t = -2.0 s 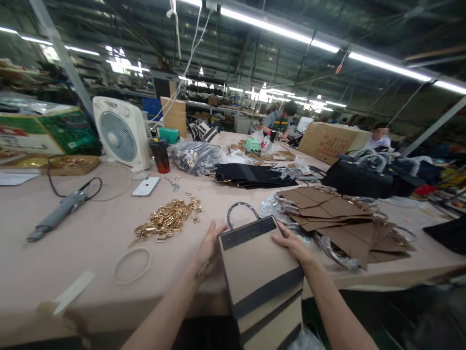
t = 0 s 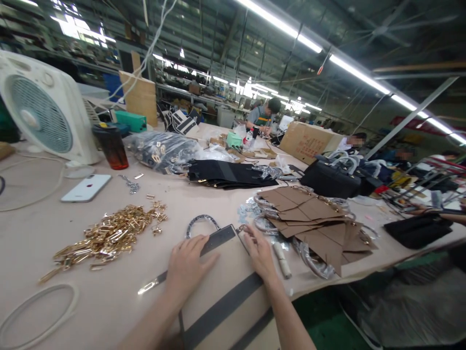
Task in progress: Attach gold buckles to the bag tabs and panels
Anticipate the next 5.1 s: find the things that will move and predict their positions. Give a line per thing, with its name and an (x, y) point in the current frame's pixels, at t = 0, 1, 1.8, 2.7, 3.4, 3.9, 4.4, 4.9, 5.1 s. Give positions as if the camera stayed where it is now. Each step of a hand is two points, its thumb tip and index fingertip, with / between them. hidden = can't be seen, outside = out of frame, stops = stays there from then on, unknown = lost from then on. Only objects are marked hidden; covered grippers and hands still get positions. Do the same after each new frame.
black and tan bag panel with handle: (224, 297) (226, 306) (225, 300) (225, 300) (224, 302) (223, 300) (227, 294) (229, 301) (229, 302)
narrow silver backing plate: hidden (247, 212) (234, 231) (232, 233) (228, 232) (227, 233) (230, 237) stops
left hand: (214, 252)/(210, 237) (213, 255)/(211, 238) (235, 243)/(225, 235) (231, 237)/(229, 237) (233, 242)/(224, 235) (231, 242)/(225, 236) (233, 245)/(226, 235) (233, 250)/(226, 237) (224, 258)/(223, 241)
right hand: (247, 235)/(246, 224) (245, 214)/(245, 214) (235, 229)/(235, 228) (234, 231)/(232, 230) (228, 236)/(225, 233) (227, 235)/(227, 231) (248, 219)/(246, 218) (248, 225)/(246, 224) (247, 224)/(245, 222)

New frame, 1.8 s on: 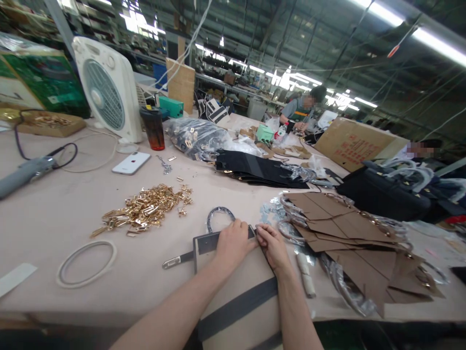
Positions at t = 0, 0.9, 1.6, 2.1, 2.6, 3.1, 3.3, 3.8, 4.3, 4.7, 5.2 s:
black and tan bag panel with handle: (239, 299) (238, 299) (237, 300) (236, 298) (241, 293) (241, 300) (242, 301) (233, 311) stops
narrow silver backing plate: hidden hidden hidden hidden hidden hidden hidden (265, 222) (209, 244) (205, 249) (199, 248)
left hand: (256, 242)/(246, 232) (252, 236)/(250, 235) (253, 241)/(245, 232) (251, 241)/(245, 232) (253, 244)/(247, 233) (252, 249)/(247, 234) (243, 256)/(244, 238) (206, 260)/(205, 245) (204, 255)/(204, 252) (210, 259)/(202, 243) (205, 258)/(202, 243)
right hand: (259, 228)/(257, 227) (256, 231)/(254, 228) (250, 234)/(247, 230) (249, 233)/(249, 229) (272, 220)/(270, 218) (270, 226)/(268, 225) (270, 225)/(267, 222) (265, 221)/(266, 219) (206, 243)/(209, 237) (203, 247)/(203, 245) (201, 248)/(197, 249)

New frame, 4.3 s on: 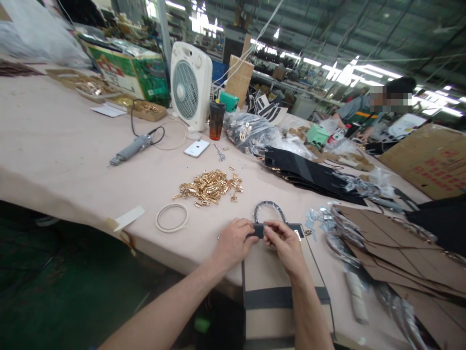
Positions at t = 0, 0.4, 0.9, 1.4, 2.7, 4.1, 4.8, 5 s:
narrow silver backing plate: (264, 229) (259, 233) (252, 231) (252, 236) (258, 233) stops
square silver backing plate: hidden hidden hidden hidden hidden (285, 229) (276, 233) (276, 232)
left hand: (257, 238)/(257, 236) (263, 243)/(256, 228) (257, 241)/(255, 228) (253, 239)/(255, 228) (266, 243)/(257, 225) (289, 248)/(281, 228) stops
right hand: (266, 228)/(264, 224) (260, 230)/(258, 230) (255, 231)/(251, 231) (256, 233)/(254, 232) (359, 283)/(360, 277) (286, 229)/(283, 229) (281, 234)/(279, 235) (280, 233)/(278, 229)

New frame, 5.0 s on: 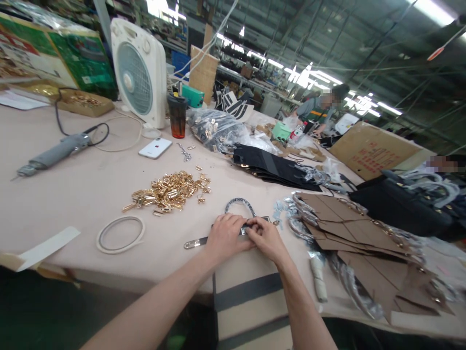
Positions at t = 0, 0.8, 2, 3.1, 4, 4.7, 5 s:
tape-wrapped hand tool: (318, 278) (318, 261) (282, 226) (275, 218) (283, 228) (322, 265) (295, 257)
left hand: (256, 241)/(250, 224) (270, 239)/(265, 227) (264, 227)/(264, 229) (266, 236)/(261, 227) (268, 238)/(262, 227) (227, 239)/(231, 222) (225, 248)/(228, 230)
right hand: (248, 230)/(246, 227) (318, 251)/(317, 242) (298, 217)/(287, 225) (274, 204)/(270, 217) (288, 211)/(283, 224) (339, 247)/(332, 259) (314, 240)/(304, 252)

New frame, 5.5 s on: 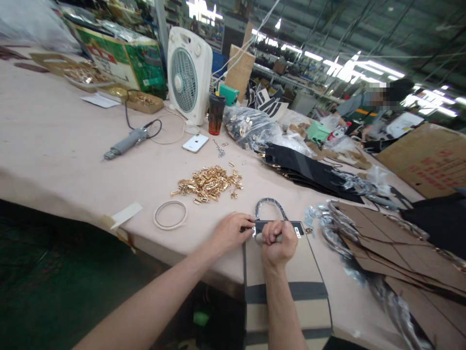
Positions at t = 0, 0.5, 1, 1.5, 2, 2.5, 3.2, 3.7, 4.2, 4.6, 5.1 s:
tape-wrapped hand tool: (272, 238) (262, 228) (259, 216) (265, 220) (262, 220) (374, 288) (356, 288) (359, 282) (332, 242) (304, 233) (300, 234)
left hand: (252, 231)/(258, 228) (252, 236)/(257, 232) (259, 246)/(257, 223) (257, 246)/(256, 224) (256, 243)/(255, 228) (261, 240)/(257, 219) (260, 242)/(260, 221) (283, 243)/(286, 227) (285, 240)/(285, 228) (280, 234)/(285, 228) (280, 233)/(284, 227)
right hand: (286, 222)/(276, 236) (265, 214)/(257, 228) (267, 196)/(263, 209) (272, 206)/(267, 222) (263, 207)/(260, 224) (376, 266)/(360, 278) (342, 269)/(341, 262) (351, 272)/(361, 268) (359, 232)/(338, 225) (326, 223)/(313, 231) (321, 227)/(308, 234)

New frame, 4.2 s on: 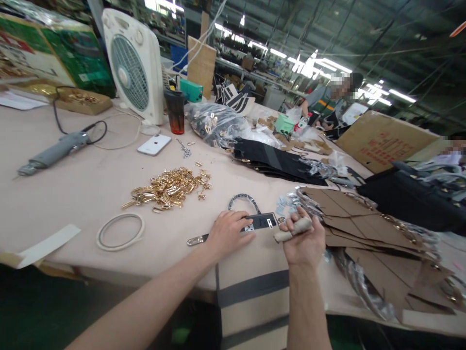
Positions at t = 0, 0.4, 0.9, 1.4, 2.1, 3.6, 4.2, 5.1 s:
tape-wrapped hand tool: (293, 229) (268, 226) (264, 227) (257, 218) (256, 210) (250, 225) (254, 217) (243, 218)
right hand: (315, 216)/(299, 212) (287, 212)/(277, 222) (282, 217)/(271, 226) (267, 202)/(257, 213) (262, 191)/(256, 203) (259, 212)/(253, 225) (261, 198)/(256, 212) (248, 201)/(246, 217)

